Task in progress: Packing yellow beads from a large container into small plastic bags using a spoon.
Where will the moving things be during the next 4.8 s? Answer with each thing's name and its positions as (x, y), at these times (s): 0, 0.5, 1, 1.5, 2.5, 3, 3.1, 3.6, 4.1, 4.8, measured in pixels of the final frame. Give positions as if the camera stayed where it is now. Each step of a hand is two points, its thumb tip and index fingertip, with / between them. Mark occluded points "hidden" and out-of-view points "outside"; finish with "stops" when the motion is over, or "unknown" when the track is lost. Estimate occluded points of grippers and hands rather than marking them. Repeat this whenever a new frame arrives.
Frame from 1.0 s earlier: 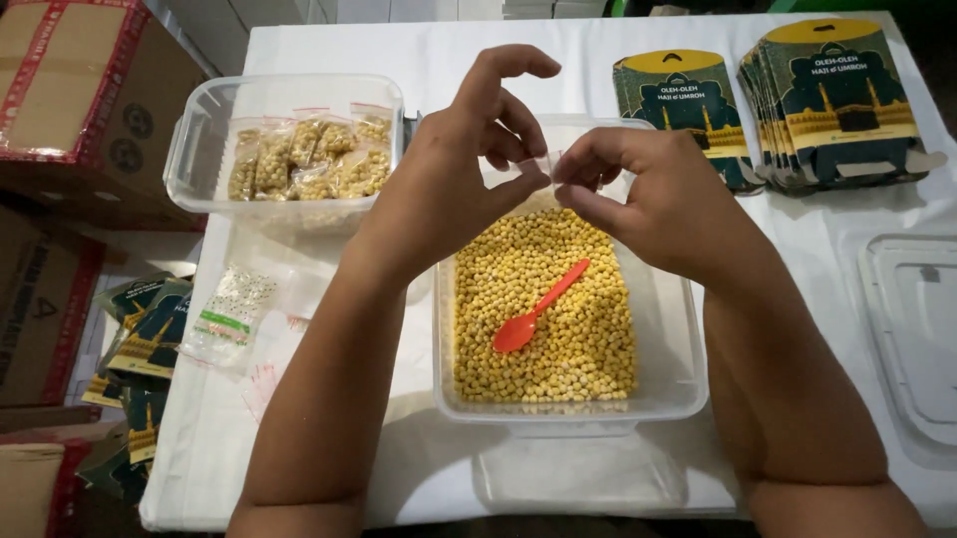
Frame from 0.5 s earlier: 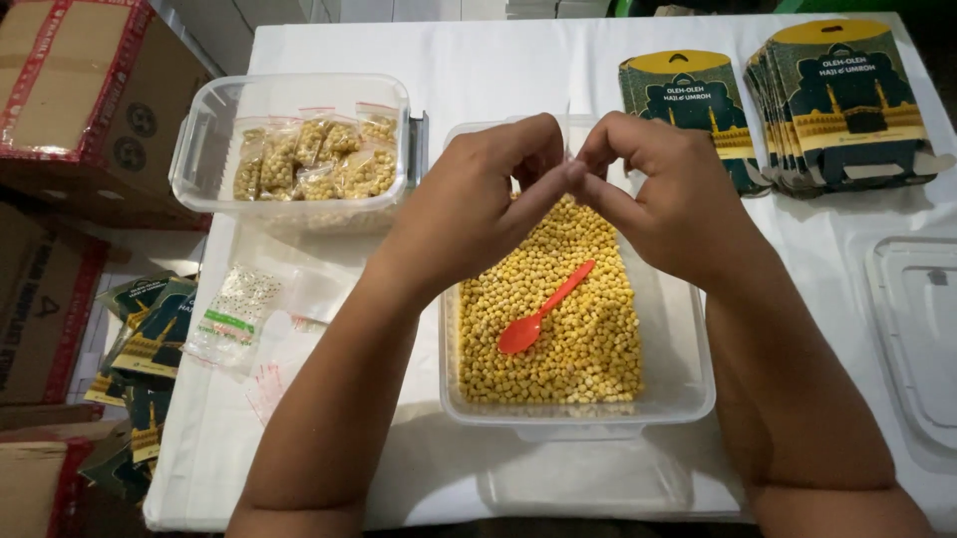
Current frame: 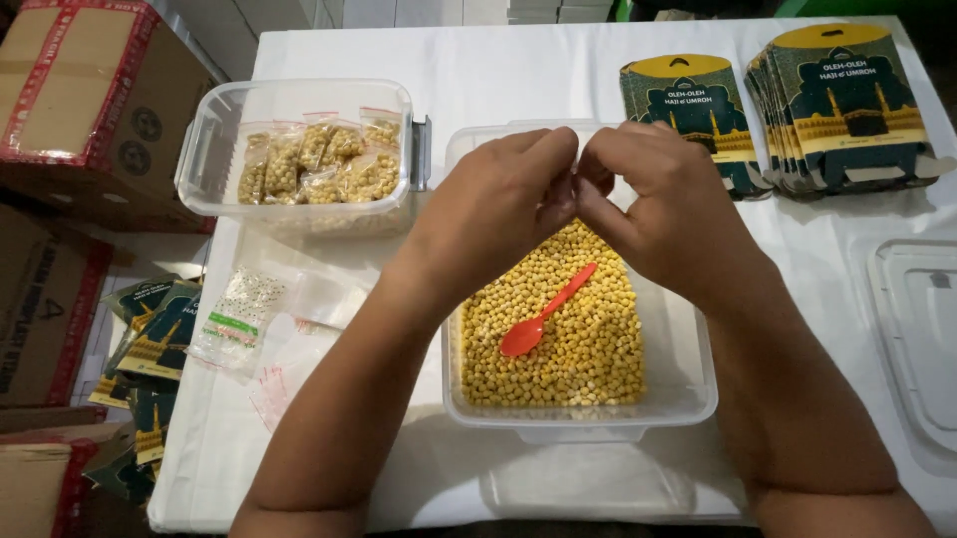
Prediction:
red plastic spoon: (546, 314) (546, 314) (546, 314) (538, 313) (551, 304) (669, 238) (684, 226) (685, 187) (697, 178) (564, 315)
small clear zip bag: (574, 176) (599, 166) (586, 175) (554, 164) (557, 175) (558, 190) (560, 191) (567, 201) (564, 199) (563, 164)
left hand: (569, 191)/(551, 189) (591, 195)/(616, 111) (591, 188)/(595, 147) (572, 185)/(571, 130) (575, 195)/(574, 145) (574, 211)/(579, 169) (575, 214)/(581, 169) (588, 227)/(593, 178) (591, 223)/(591, 171) (584, 185)/(571, 133)
right hand: (576, 182)/(597, 194) (594, 162)/(600, 161) (586, 162)/(621, 138) (572, 309)/(547, 299) (587, 292)/(579, 309) (692, 236)/(702, 244) (707, 227)/(715, 227) (712, 171)/(726, 177) (727, 159)/(756, 183) (582, 303)/(574, 317)

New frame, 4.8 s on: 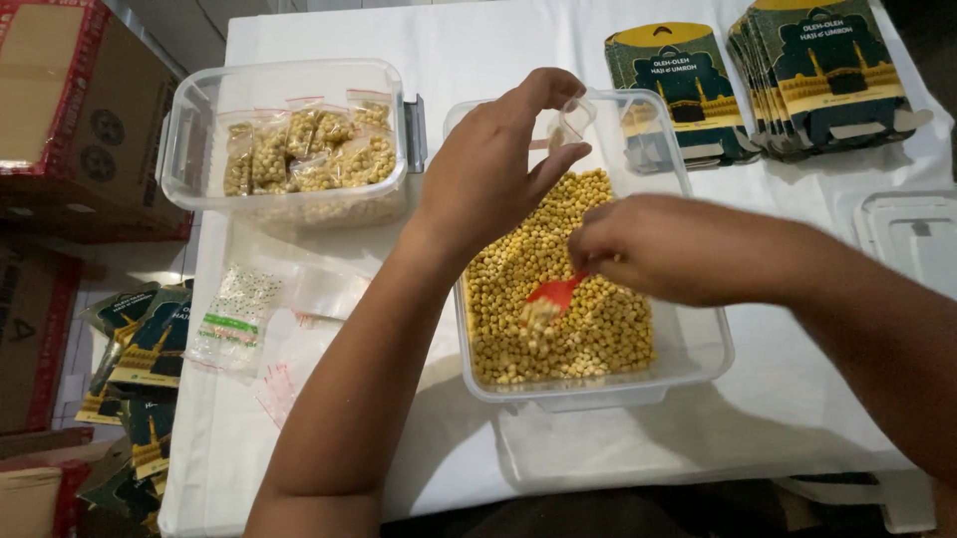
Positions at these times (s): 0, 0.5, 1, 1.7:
red plastic spoon: (577, 279) (691, 171) (708, 123) (598, 262)
small clear zip bag: (564, 129) (569, 148) (579, 164) (575, 132)
left hand: (586, 149)/(571, 95) (596, 169)/(588, 123) (606, 198)/(601, 134) (596, 153)/(584, 103)
right hand: (589, 270)/(580, 285) (707, 172)/(699, 173) (716, 118)/(745, 128) (604, 254)/(600, 256)

